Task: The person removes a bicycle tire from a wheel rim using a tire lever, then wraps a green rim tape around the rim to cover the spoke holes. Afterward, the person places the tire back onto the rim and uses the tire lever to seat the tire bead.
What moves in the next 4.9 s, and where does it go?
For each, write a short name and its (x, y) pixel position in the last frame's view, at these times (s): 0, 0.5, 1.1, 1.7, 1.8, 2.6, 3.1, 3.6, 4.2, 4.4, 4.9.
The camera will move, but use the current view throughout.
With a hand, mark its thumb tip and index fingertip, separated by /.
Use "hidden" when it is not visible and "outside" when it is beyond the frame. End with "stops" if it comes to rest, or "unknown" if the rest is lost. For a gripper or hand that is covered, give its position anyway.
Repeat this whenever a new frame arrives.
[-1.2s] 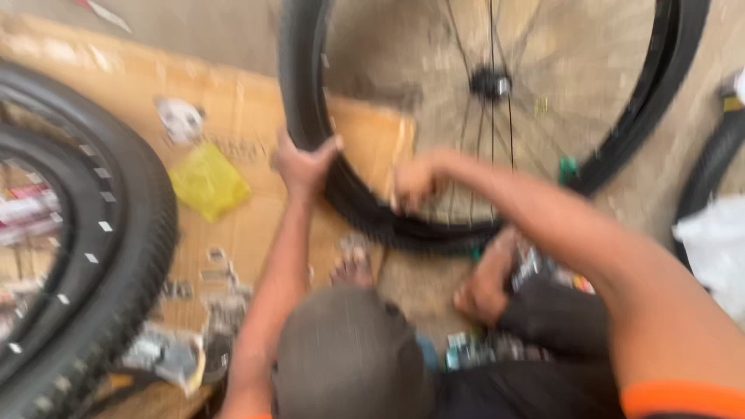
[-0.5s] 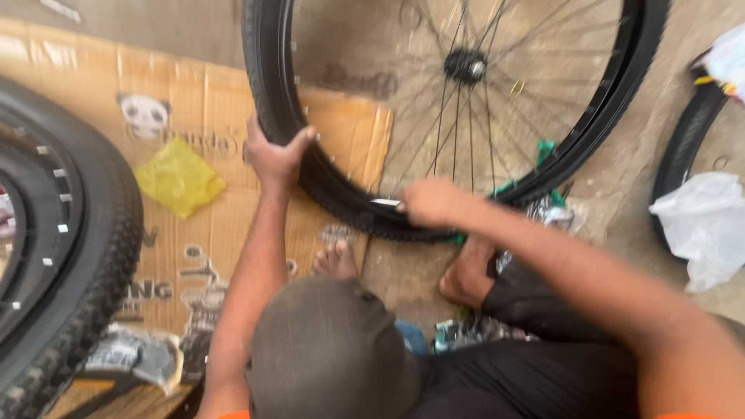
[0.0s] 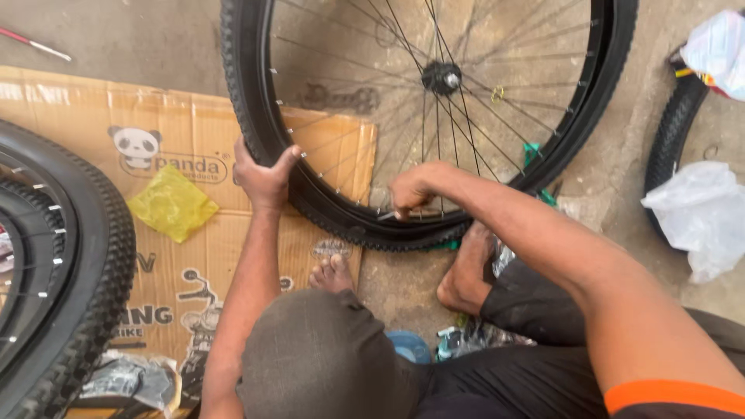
spoked bicycle wheel with black tire: (440, 78) (426, 59) (430, 10) (443, 43) stops
silver metal tire lever: (388, 215) (373, 226) (373, 186) (384, 219) stops
red Ranger inner tube packet: hidden (563, 258) (563, 258) (563, 258) (563, 258) (526, 262) (686, 194) outside (559, 24) (515, 67) outside
left hand: (299, 147)/(255, 129) (288, 154)/(278, 146) (316, 135)/(294, 121) (408, 122)/(390, 40) (535, 125)/(538, 51) (625, 191)/(635, 145) (683, 259)/(744, 191) (622, 209)/(601, 144) (489, 194)/(449, 140) (545, 246)/(476, 130) (560, 214)/(498, 135)
right hand: (401, 218)/(413, 212) (367, 235)/(372, 250) (371, 203)/(381, 197) (542, 182)/(540, 182) (550, 181)/(552, 179) (555, 235)/(592, 247) (689, 178)/outside outside outside outside outside

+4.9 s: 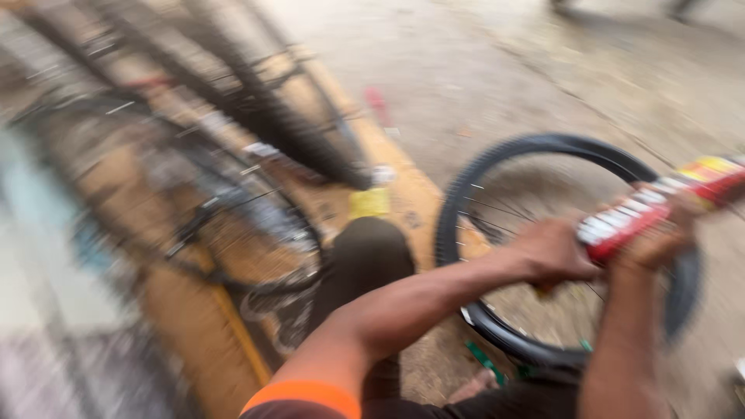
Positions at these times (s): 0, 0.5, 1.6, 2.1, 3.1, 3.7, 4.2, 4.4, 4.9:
red Ranger inner tube packet: (655, 212) (703, 271) (640, 216) (620, 226) (604, 251) (615, 278) (619, 283) (616, 275) (632, 263)
left hand: (603, 270)/(585, 239) (585, 287)/(602, 258) (627, 193)/(611, 199) (645, 206)/(626, 209) (627, 219)/(615, 229) (627, 248)/(621, 248) (638, 262)/(618, 259) (626, 246)/(605, 247) (625, 234)/(620, 235)
right hand: (676, 203)/(680, 199) outside (609, 218)/(650, 208) (610, 220)/(634, 208) (635, 229)/(622, 225) (647, 236)/(636, 240) (659, 239)/(650, 241) (658, 232)/(645, 233) (658, 249)/(637, 250)

